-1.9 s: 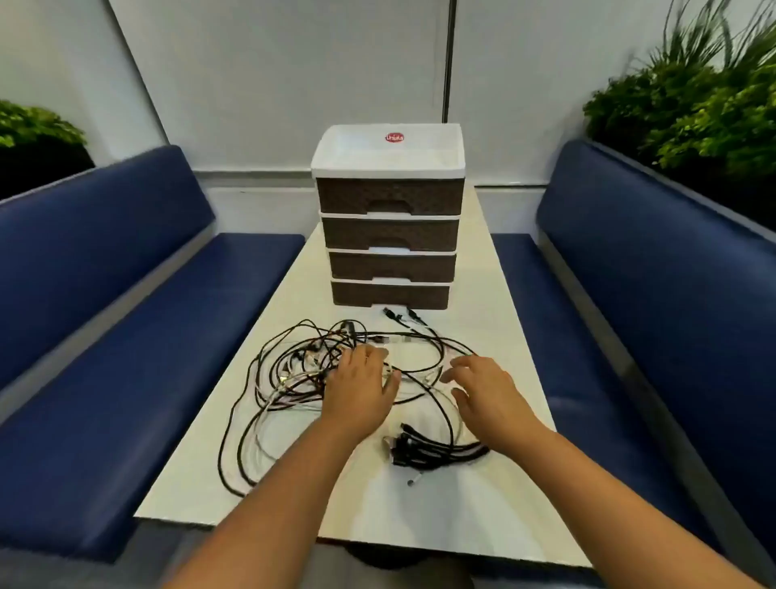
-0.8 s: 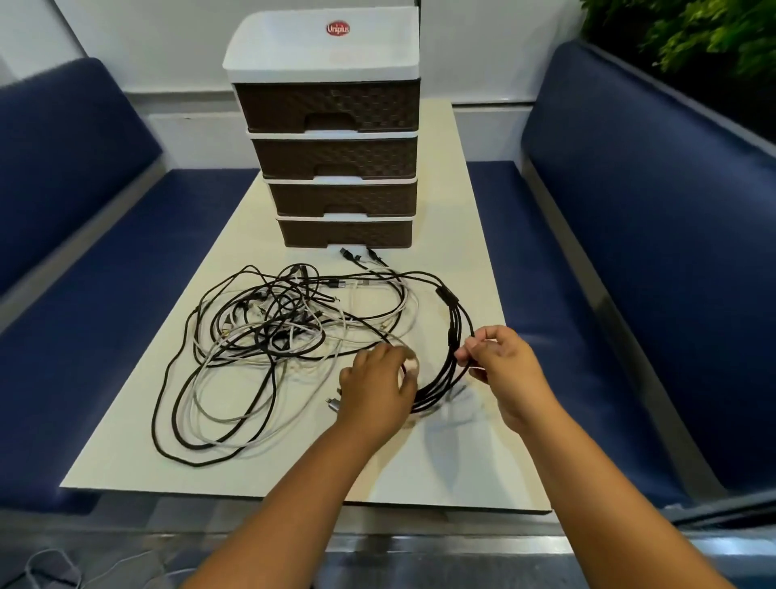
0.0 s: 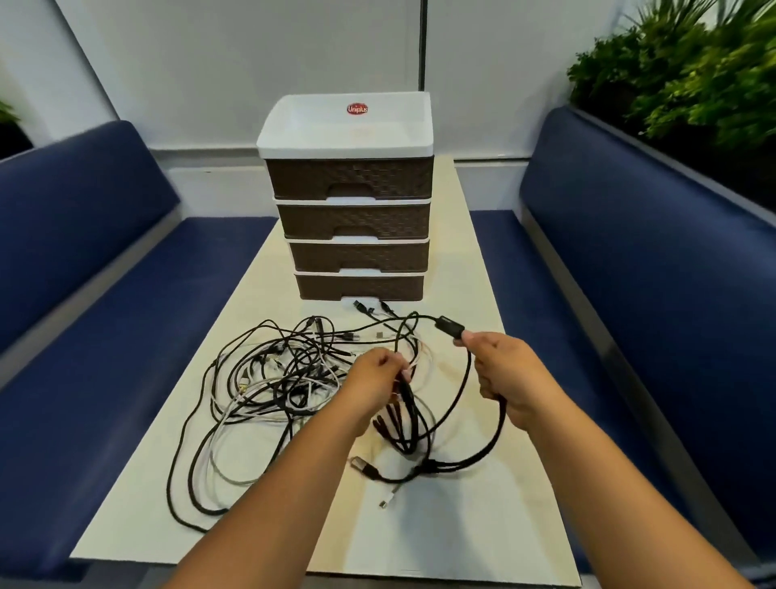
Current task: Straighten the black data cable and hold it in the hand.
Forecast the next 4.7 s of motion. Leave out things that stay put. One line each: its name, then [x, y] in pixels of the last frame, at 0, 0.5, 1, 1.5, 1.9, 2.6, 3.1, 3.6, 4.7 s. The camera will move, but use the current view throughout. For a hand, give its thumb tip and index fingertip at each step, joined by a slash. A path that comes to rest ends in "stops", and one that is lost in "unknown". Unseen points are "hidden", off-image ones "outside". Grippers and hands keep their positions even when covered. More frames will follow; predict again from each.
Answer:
black multi-head cable with rectangular splitter: [450, 328] [436, 218] [430, 240] [372, 202] [415, 131] [351, 192] [376, 184] [449, 262] [419, 583]
black multi-head cable with rounded splitter: [410, 419] [315, 433] stops
left hand: [396, 359]/[407, 368] [360, 258]/[359, 264] [344, 183]/[350, 212] [329, 178]/[337, 172] [331, 292]/[337, 294] [276, 120]/[292, 125] [278, 157]/[292, 167] [277, 256]/[293, 265] [390, 565]/[431, 578]
right hand: [465, 331]/[454, 346] [457, 215]/[437, 227] [383, 260]/[395, 273] [330, 200]/[323, 218] [346, 128]/[333, 155] [308, 224]/[308, 235] [310, 216]/[328, 234] [424, 295]/[420, 333] outside

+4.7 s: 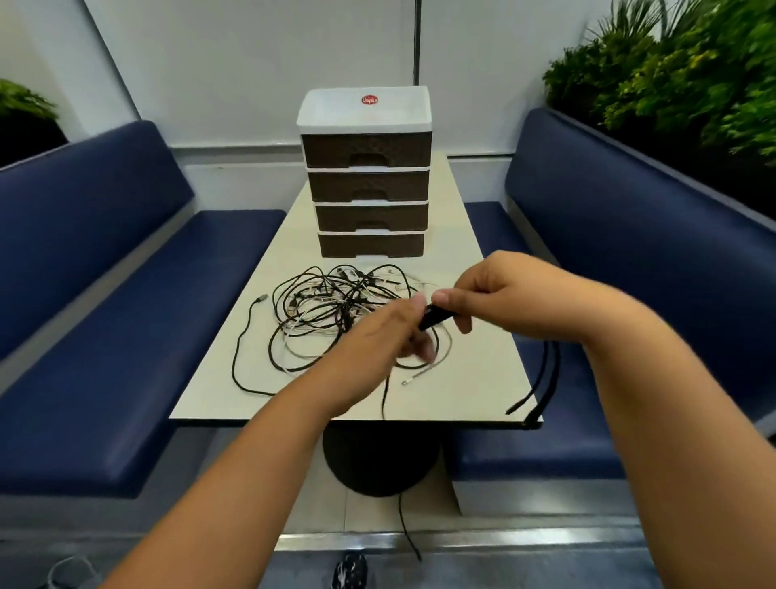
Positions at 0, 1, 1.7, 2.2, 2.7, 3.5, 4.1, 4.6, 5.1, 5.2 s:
black multi-head cable with rectangular splitter: [434, 316] [431, 379] [334, 365] [309, 347] [306, 301] [332, 285] [339, 275] [308, 282] [304, 315] [306, 309]
black multi-head cable with rounded splitter: [339, 316] [339, 316] [339, 316] [357, 287] [315, 169] [350, 174] [343, 184] [332, 208] [337, 193] [341, 189]
left hand: [420, 297]/[440, 326] [368, 261]/[407, 292] [313, 215]/[330, 214] [310, 209]/[323, 215] [348, 171]/[363, 186] [352, 175]/[374, 187] [349, 162]/[375, 178] [270, 111]/[280, 125] [364, 193]/[363, 207] [354, 169]/[345, 187]
right hand: [431, 293]/[466, 330] [402, 288]/[395, 286] [379, 346]/[379, 338] [373, 302]/[375, 302] [337, 173]/[341, 178] [387, 158]/[372, 178] [356, 194]/[350, 216] [398, 266]/[401, 272] [350, 122]/[338, 113] [357, 126]/[347, 108]

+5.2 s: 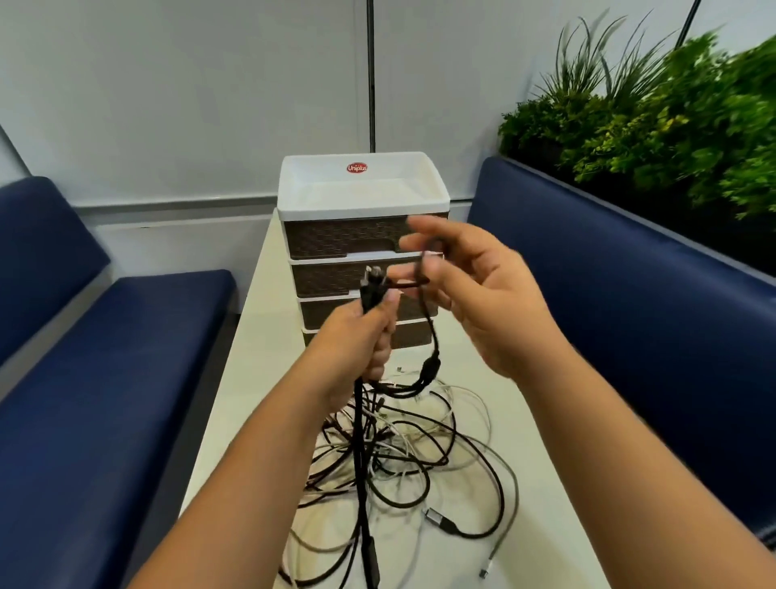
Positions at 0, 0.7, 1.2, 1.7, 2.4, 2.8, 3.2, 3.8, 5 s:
black multi-head cable with rectangular splitter: [369, 556] [346, 522] [362, 548] [360, 540] [319, 544] [326, 556] outside outside outside
black multi-head cable with rounded splitter: [430, 367] [410, 354] [472, 377] [515, 450] [462, 414] [477, 416] [575, 523] outside outside
left hand: [399, 293]/[392, 323] [353, 282]/[349, 253] [381, 310]/[395, 329] [385, 281]/[392, 279] [382, 402]/[367, 399] [382, 393]/[381, 398] [379, 358]/[390, 369] [461, 388]/[470, 440] [749, 417]/[774, 588]
right hand: [429, 252]/[411, 225] [397, 289]/[391, 298] [439, 217]/[423, 206] [385, 346]/[381, 353] [395, 309]/[389, 316] [402, 259]/[394, 265] [518, 277]/[501, 295] [583, 515]/[611, 551] outside

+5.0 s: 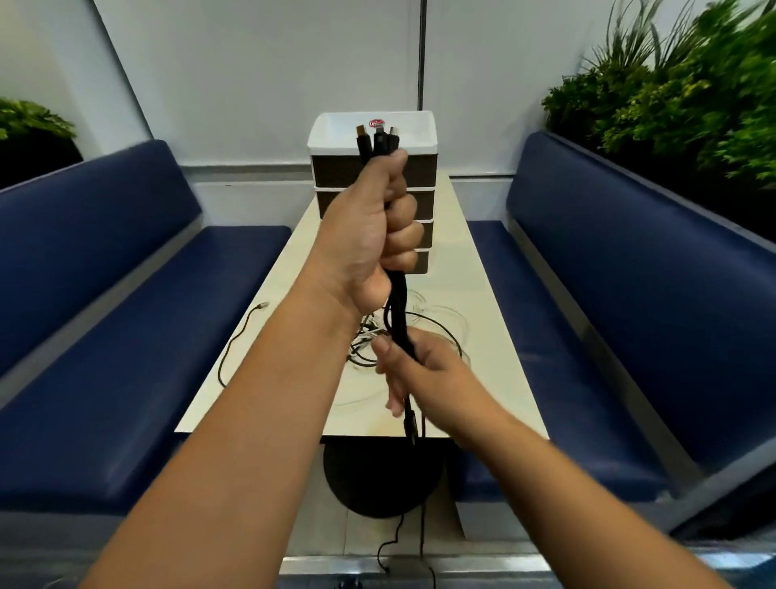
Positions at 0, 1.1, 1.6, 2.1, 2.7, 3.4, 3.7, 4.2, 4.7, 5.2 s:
black multi-head cable with rectangular splitter: [410, 423] [224, 378] [193, 355] [198, 351] [243, 345] [293, 364] [328, 356] [324, 338] [315, 344] [277, 309]
black multi-head cable with rounded splitter: [403, 352] [244, 353] [211, 321] [213, 334] [261, 310] [305, 318] [336, 306] [323, 282] [324, 303] [291, 266]
black braided cable with gray plug: [224, 358] [224, 358] [219, 372] [231, 312] [263, 269] [347, 228] [375, 199] [351, 194] [448, 173] [408, 240]
left hand: [403, 156]/[381, 198] [187, 237]/[180, 259] [206, 236]/[198, 253] [217, 250]/[227, 264] [264, 214]/[272, 232] [331, 221]/[334, 218] [351, 190]/[358, 208] [320, 162]/[325, 162] [343, 202]/[353, 218] [315, 165]/[331, 181]
right hand: [367, 344]/[377, 367] [261, 359]/[259, 365] [238, 317]/[251, 326] [254, 286]/[251, 286] [277, 285]/[271, 302] [356, 194]/[345, 195] [365, 159]/[356, 140] [361, 224]/[355, 228] [370, 120]/[362, 122] [357, 240]/[348, 244]

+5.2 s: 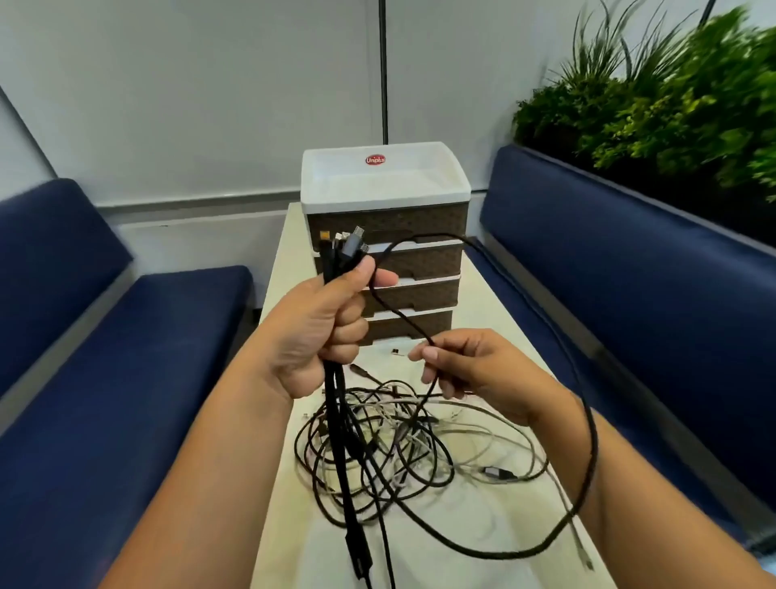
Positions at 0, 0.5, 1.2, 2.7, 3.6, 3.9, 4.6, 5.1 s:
black multi-head cable with rectangular splitter: [358, 549] [319, 587] outside outside [337, 587] [346, 579] [356, 572] outside
black multi-head cable with rounded splitter: [356, 443] [318, 478] outside [438, 567] [335, 494] [358, 493] [343, 461] [346, 493]
black braided cable with gray plug: [582, 401] [474, 469] outside outside [348, 541] [362, 537] [367, 539] [356, 544]
thick black cable with gold plug: [434, 482] [434, 482] [434, 482] [434, 482] [459, 402] [389, 373] [397, 442] [444, 335]
left hand: [370, 264]/[391, 281] [335, 290]/[346, 313] [436, 369]/[461, 436] [343, 339]/[351, 404] [331, 313]/[340, 341] [352, 308]/[379, 328] [278, 287]/[288, 318] [372, 330]/[376, 320]
right hand: [424, 353]/[409, 358] [516, 366]/[494, 385] outside [438, 483]/[425, 503] [441, 313]/[417, 327] [377, 374]/[364, 388] [412, 468]/[418, 480] [396, 276]/[377, 269]

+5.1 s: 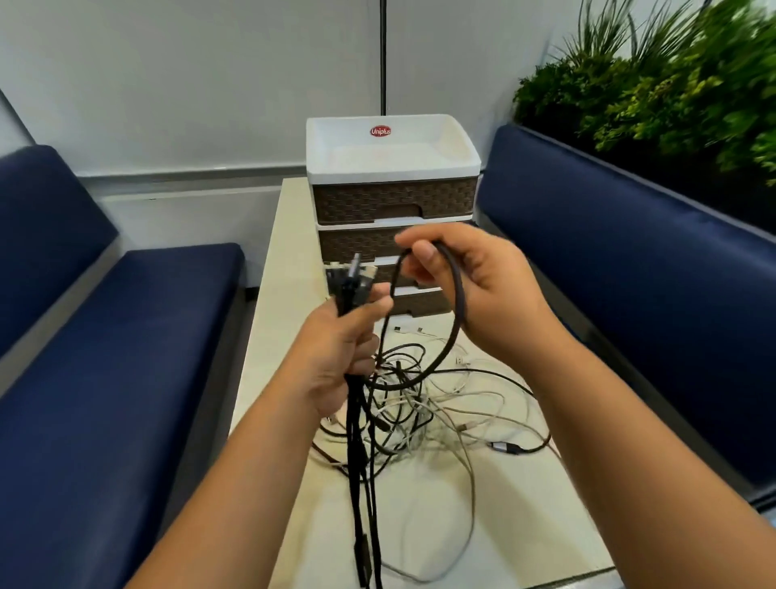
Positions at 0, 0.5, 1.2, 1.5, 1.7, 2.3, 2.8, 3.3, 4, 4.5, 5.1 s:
black multi-head cable with rectangular splitter: [363, 556] [374, 506] [377, 547] [389, 536] [383, 536] outside outside outside outside outside outside
black multi-head cable with rounded splitter: [363, 461] [382, 417] [376, 457] [382, 441] [372, 442] outside outside outside outside outside [389, 501]
black braided cable with gray plug: [373, 510] [389, 477] [386, 503] [396, 497] [389, 499] outside outside outside outside outside [405, 550]
thick black cable with gold plug: [458, 310] [533, 249] [654, 259] [694, 313] [699, 393] [575, 529] outside hidden outside outside [403, 563]
black cable with silver USB plug: [507, 448] [507, 448] [507, 448] [507, 448] [507, 448] [507, 448] [507, 448] [507, 448] [507, 448] [507, 448] [507, 351]
left hand: [388, 303]/[391, 293] [383, 224]/[385, 254] [409, 310]/[417, 318] [402, 286]/[409, 302] [399, 279]/[408, 299] [584, 414]/[577, 439] [656, 482]/[665, 483] [751, 557]/outside [458, 475]/outside [351, 382]/[334, 456] [376, 305]/[382, 334]
right hand: [420, 245]/[399, 238] [376, 358]/[374, 351] [436, 178]/[422, 189] [517, 183]/[491, 194] [542, 267]/[527, 265] [653, 377]/[590, 376] [664, 561]/outside outside outside [549, 469]/[524, 441] [542, 359]/[534, 363]

